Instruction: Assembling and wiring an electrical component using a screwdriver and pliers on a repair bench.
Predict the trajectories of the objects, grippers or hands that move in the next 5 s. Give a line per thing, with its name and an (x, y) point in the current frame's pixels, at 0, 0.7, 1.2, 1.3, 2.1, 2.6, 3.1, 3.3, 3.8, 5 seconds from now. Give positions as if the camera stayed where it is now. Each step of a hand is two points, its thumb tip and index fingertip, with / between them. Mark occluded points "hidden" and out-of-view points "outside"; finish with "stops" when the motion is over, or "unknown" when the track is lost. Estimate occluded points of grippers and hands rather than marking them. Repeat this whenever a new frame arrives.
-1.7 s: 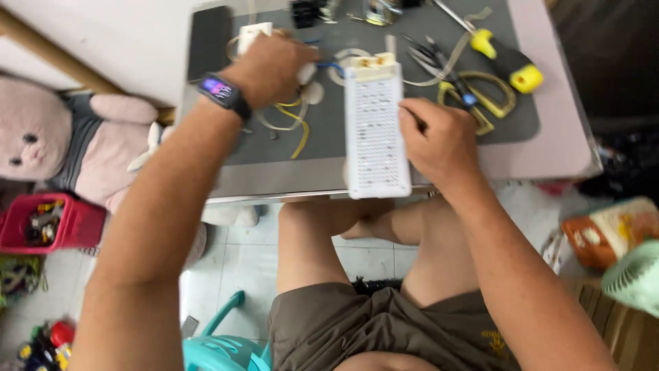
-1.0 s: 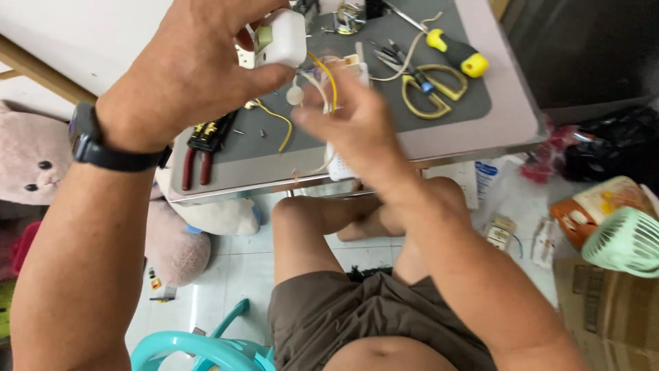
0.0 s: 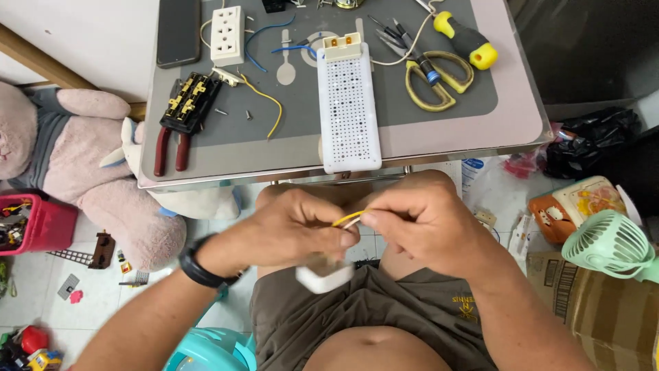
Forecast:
white perforated mounting board with fuse holder: (348, 105) (348, 105) (348, 105) (348, 105) (350, 103) (353, 118) stops
white switch with green rocker and wires: (324, 274) (293, 232) (269, 155) (279, 144) (286, 134) (289, 135) (283, 129) (280, 133) (326, 76) (339, 96)
left hand: (351, 241)/(357, 247) (337, 175)/(320, 210) (286, 69)/(277, 103) (293, 56)/(291, 82) (304, 68)/(304, 77) (317, 67)/(301, 99) (310, 72)/(292, 95) (315, 81)/(320, 89) (323, 81)/(305, 92) (339, 106)/(328, 120)
right hand: (364, 215)/(373, 234) (366, 213)/(360, 218) (405, 143)/(400, 133) (402, 141)/(397, 131) (374, 163)/(388, 140) (371, 177)/(365, 182) (367, 179)/(358, 180) stops

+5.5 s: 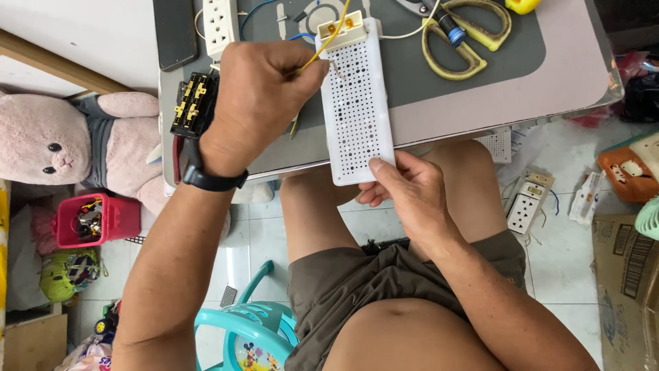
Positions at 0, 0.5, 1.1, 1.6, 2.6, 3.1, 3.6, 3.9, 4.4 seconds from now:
white perforated mounting board with fuse holder: (355, 101) (355, 100) (354, 99) (351, 96) (350, 97) (342, 94) stops
white switch with green rocker and wires: (311, 63) (339, 70) (353, 89) (322, 66) (305, 59) (287, 130) (278, 130) (283, 131) (277, 136)
left hand: (321, 63)/(281, 88) (334, 68)/(306, 96) (352, 86)/(321, 109) (323, 72)/(297, 98) (310, 60)/(279, 88) (308, 70)/(319, 83) (304, 67)/(292, 96) (308, 68)/(297, 105) (302, 73)/(290, 104)
right hand: (374, 162)/(364, 164) (368, 167)/(360, 167) (363, 170)/(359, 173) (361, 172)/(360, 169) (364, 166)/(360, 167) (334, 72)/(348, 68) (345, 94)/(357, 67) (347, 90)/(345, 116) (332, 91)/(330, 102)

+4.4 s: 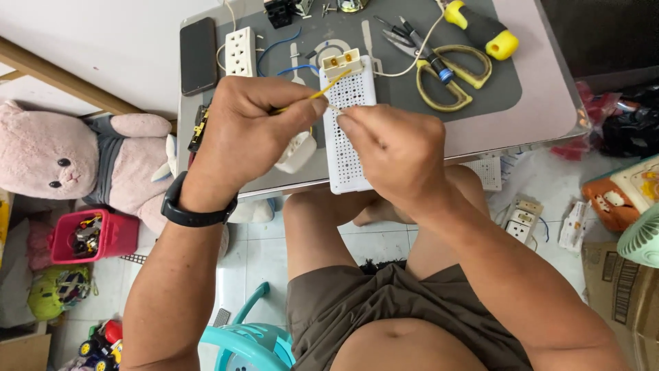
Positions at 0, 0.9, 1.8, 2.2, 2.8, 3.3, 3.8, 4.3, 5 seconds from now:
white switch with green rocker and wires: (297, 153) (302, 141) (298, 183) (296, 173) (298, 175) (267, 138) (334, 91) stops
left hand: (322, 101)/(311, 125) (323, 99)/(283, 127) (323, 145)/(327, 149) (322, 126)/(286, 154) (322, 125)/(275, 147) (279, 83)/(252, 116) (328, 89)/(312, 114) (325, 89)/(311, 111) (329, 95)/(327, 113)
right hand: (346, 116)/(343, 126) (361, 142)/(367, 133) (357, 125)/(356, 120) (340, 146)/(358, 127) (346, 147)/(356, 135) (425, 229)/(436, 250) (385, 189)/(371, 193) (372, 177)/(361, 192) (366, 178)/(355, 183)

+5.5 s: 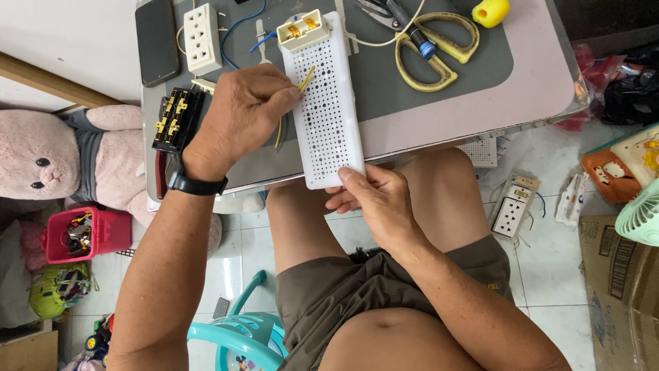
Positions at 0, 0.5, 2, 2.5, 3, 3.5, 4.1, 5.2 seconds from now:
white perforated mounting board with fuse holder: (323, 101) (316, 97) (309, 106) (323, 110) (342, 106) (338, 89) (314, 124) (272, 137)
white switch with green rocker and wires: (303, 86) (242, 120) (246, 104) (230, 78) (272, 32) (201, 109) (169, 154) (210, 170)
left hand: (295, 91)/(290, 116) (279, 75)/(251, 89) (257, 120)/(238, 89) (220, 73)/(235, 48) (267, 40)/(299, 34) (236, 108)/(225, 113) (204, 147)/(220, 159) (266, 184)/(240, 145)
right hand: (342, 172)/(333, 176) (336, 178)/(329, 180) (336, 173)/(332, 178) (340, 171)/(332, 185) (351, 164)/(367, 188) (373, 167)/(365, 169) (377, 194)/(377, 203) (338, 217)/(335, 206)

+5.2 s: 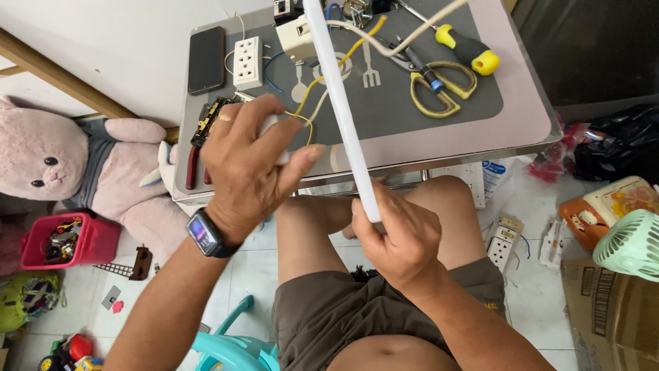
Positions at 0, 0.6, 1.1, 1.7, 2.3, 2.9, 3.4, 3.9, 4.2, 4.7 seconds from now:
white perforated mounting board with fuse holder: (340, 103) (337, 104) (351, 115) (342, 113) (383, 114) (368, 120) (305, 112) (338, 134) (354, 155) (353, 160)
white switch with green rocker and wires: (274, 136) (341, 91) (381, 64) (319, 138) (335, 118) (303, 124) (308, 114) (319, 156) (309, 140) (305, 141)
left hand: (320, 148)/(296, 124) (331, 112)/(317, 136) (347, 110)/(337, 132) (319, 92)/(314, 87) (350, 138)/(324, 90) (338, 138)/(304, 109) (293, 154)/(245, 120) (337, 167)/(290, 128) (319, 167)/(294, 127) (311, 159)/(287, 114)
right hand: (363, 195)/(363, 183) (344, 185)/(340, 169) (360, 68)/(358, 93) (390, 73)/(374, 87) (402, 68)/(381, 84) (374, 65)/(347, 81) (358, 100)/(313, 103) (343, 195)/(340, 167) (353, 215)/(355, 187) (356, 217)/(366, 224)

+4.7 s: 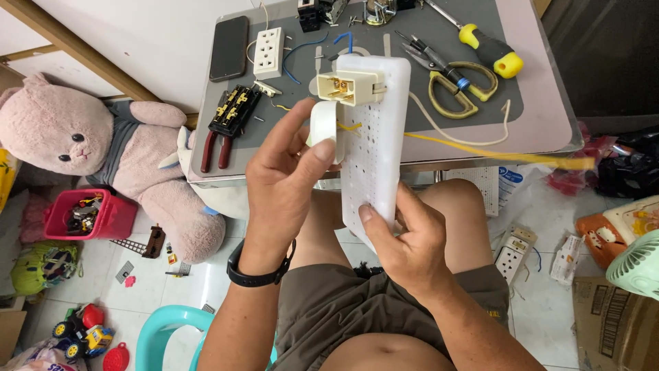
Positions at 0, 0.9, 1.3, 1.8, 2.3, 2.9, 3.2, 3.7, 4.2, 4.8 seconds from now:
white perforated mounting board with fuse holder: (371, 153) (367, 166) (365, 164) (359, 166) (363, 167) (367, 171) (362, 177) (352, 194) (357, 192) (382, 198)
white switch with green rocker and wires: (325, 130) (342, 153) (343, 155) (338, 152) (346, 148) (357, 149) (353, 150) (346, 165) (356, 179) (384, 180)
left hand: (330, 148)/(310, 102) (352, 170)/(327, 136) (367, 173)/(319, 140) (359, 165)/(318, 133) (361, 161)/(326, 132) (358, 169)/(345, 142) (332, 166)/(343, 153) (336, 180)/(327, 158) (349, 197)/(330, 140) (372, 194)/(372, 148)
right hand: (370, 209)/(379, 217) (370, 219)/(365, 179) (368, 217)/(365, 178) (366, 213)/(362, 175) (372, 211)/(367, 177) (383, 214)/(372, 178) (381, 220)/(368, 185) (373, 232)/(358, 200) (377, 233)/(364, 193) (407, 167)/(397, 153)

